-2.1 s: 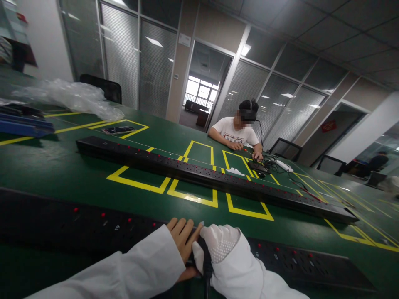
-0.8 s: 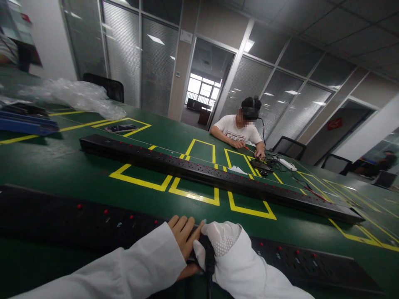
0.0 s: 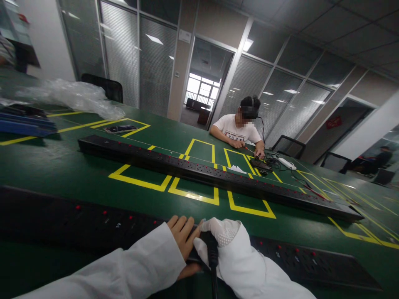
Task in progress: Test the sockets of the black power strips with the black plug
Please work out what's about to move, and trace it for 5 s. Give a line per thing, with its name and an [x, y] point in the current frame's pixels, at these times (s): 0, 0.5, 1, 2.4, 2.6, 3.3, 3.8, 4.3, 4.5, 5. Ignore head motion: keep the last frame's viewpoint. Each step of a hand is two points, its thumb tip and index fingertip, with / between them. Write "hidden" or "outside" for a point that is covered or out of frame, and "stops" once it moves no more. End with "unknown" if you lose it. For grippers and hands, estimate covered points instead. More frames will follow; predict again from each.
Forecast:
black plug with cable: [210, 244] [211, 243] [208, 247] [205, 252] [207, 250] [208, 246] [205, 251] stops
left hand: [201, 266]/[203, 220] [200, 265]/[203, 221] [200, 262]/[203, 223] [197, 262]/[203, 222] [197, 262]/[203, 224] [198, 264]/[198, 228] [198, 262]/[201, 226] stops
right hand: [198, 238]/[204, 225] [196, 238]/[202, 225] [200, 242]/[199, 228] [201, 239]/[196, 228] [200, 241]/[196, 228] [199, 241]/[194, 229] [197, 239]/[193, 230] [197, 244]/[194, 231] [197, 249]/[193, 230] [194, 247]/[193, 231]

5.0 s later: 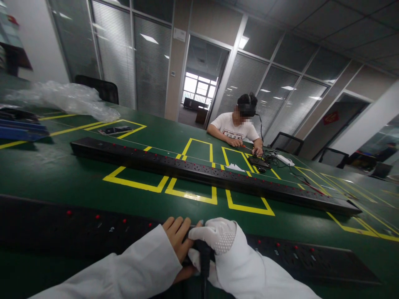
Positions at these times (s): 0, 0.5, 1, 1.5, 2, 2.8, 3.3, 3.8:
black plug with cable: [203, 250] [202, 255] [201, 255] [200, 258] [203, 250] [211, 233] [247, 216] [245, 221]
left hand: [196, 264]/[201, 225] [195, 266]/[201, 225] [196, 266]/[201, 225] [192, 265]/[203, 224] [186, 254]/[198, 227] [189, 260]/[199, 228] [192, 265]/[200, 221] [199, 267]/[218, 222]
right hand: [192, 249]/[190, 232] [193, 236]/[193, 233] [194, 244]/[192, 236] [192, 244]/[194, 241] [189, 251]/[190, 232] [201, 238]/[198, 222] [248, 206]/[239, 206] [242, 213]/[238, 211]

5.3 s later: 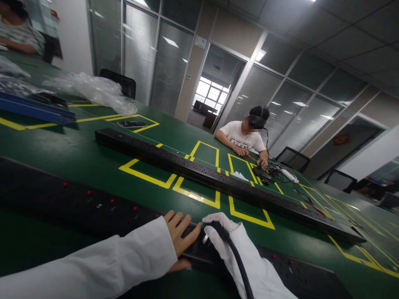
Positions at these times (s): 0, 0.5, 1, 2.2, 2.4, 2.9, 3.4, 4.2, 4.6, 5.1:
black plug with cable: [213, 230] [205, 241] [205, 243] [205, 243] [205, 243] hidden hidden [206, 245] [207, 244] [208, 241]
long black power strip: [186, 242] [185, 239] [183, 240] [179, 237] stops
left hand: [184, 261]/[200, 225] [178, 261]/[201, 225] [186, 264]/[202, 223] [172, 257]/[200, 226] [174, 258]/[199, 228] [186, 258]/[199, 228] [188, 259]/[198, 228] [185, 257]/[200, 228] [177, 256]/[198, 229] [177, 256]/[199, 228]
right hand: [207, 225]/[205, 221] [199, 240]/[198, 222] stops

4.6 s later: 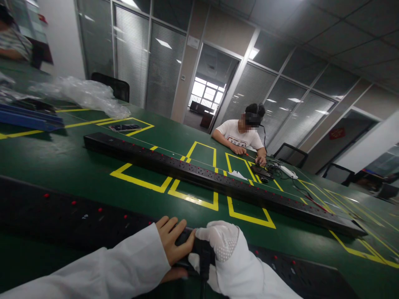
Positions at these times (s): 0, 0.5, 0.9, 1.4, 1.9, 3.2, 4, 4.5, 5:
black plug with cable: [203, 250] [204, 246] [204, 245] [203, 250] [198, 259] [200, 264] [249, 232] [248, 232] [235, 228]
long black power strip: [176, 243] [176, 243] [175, 243] [176, 244] [174, 244] [175, 245] [174, 245] [175, 245] [155, 243]
left hand: [174, 264]/[195, 233] [174, 264]/[196, 233] [172, 264]/[196, 233] [172, 265]/[196, 234] [178, 263]/[196, 232] [179, 265]/[201, 233] [175, 266]/[199, 231] [210, 278]/[217, 232] [175, 268]/[201, 231]
right hand: [194, 252]/[197, 231] [197, 253]/[198, 232] [195, 256]/[198, 233] [194, 257]/[195, 235] [190, 272]/[191, 237] [190, 274]/[191, 247] [242, 224]/[241, 224] [240, 226]/[239, 225] [227, 222]/[226, 215]

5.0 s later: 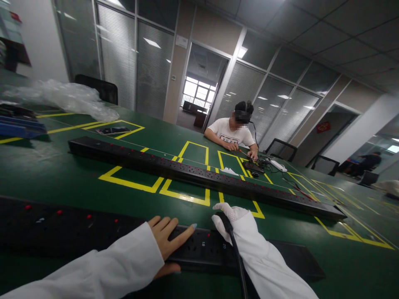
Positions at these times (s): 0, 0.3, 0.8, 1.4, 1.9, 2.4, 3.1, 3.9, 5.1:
black plug with cable: [223, 220] [217, 220] [194, 228] [185, 245] [181, 250] [185, 246] stops
long black power strip: [147, 241] [136, 242] [135, 242] [136, 242] [135, 242] [133, 243] stops
left hand: [167, 263]/[192, 226] [155, 258]/[183, 228] [159, 261]/[181, 226] [160, 263]/[183, 225] [159, 263]/[183, 226] [168, 256]/[181, 233] [158, 268]/[181, 233] [154, 267]/[181, 232] [160, 266]/[180, 232]
right hand: [216, 215]/[216, 209] [210, 213]/[211, 212] [186, 214]/[191, 221] [182, 231]/[187, 234] [180, 247]/[181, 220] [179, 248]/[171, 216] [174, 255]/[172, 220] [171, 250]/[174, 221] [173, 254]/[172, 222]

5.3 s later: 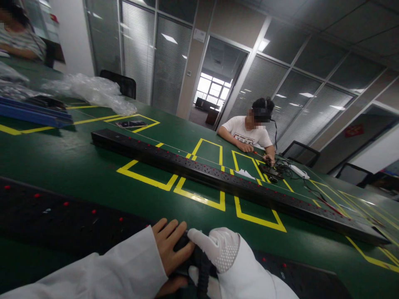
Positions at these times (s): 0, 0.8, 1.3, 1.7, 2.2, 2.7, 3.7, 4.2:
left hand: [167, 271]/[196, 239] [176, 273]/[195, 241] [178, 272]/[200, 234] [177, 271]/[199, 235] [178, 270]/[199, 234] [187, 278]/[198, 235] [171, 269]/[199, 235] [185, 279]/[193, 240]
right hand: [188, 267]/[188, 227] [188, 269]/[189, 227] [197, 268]/[199, 237] [194, 267]/[199, 239] [196, 265]/[199, 241] [197, 264]/[199, 239] [196, 269]/[198, 241] [194, 273]/[194, 236]

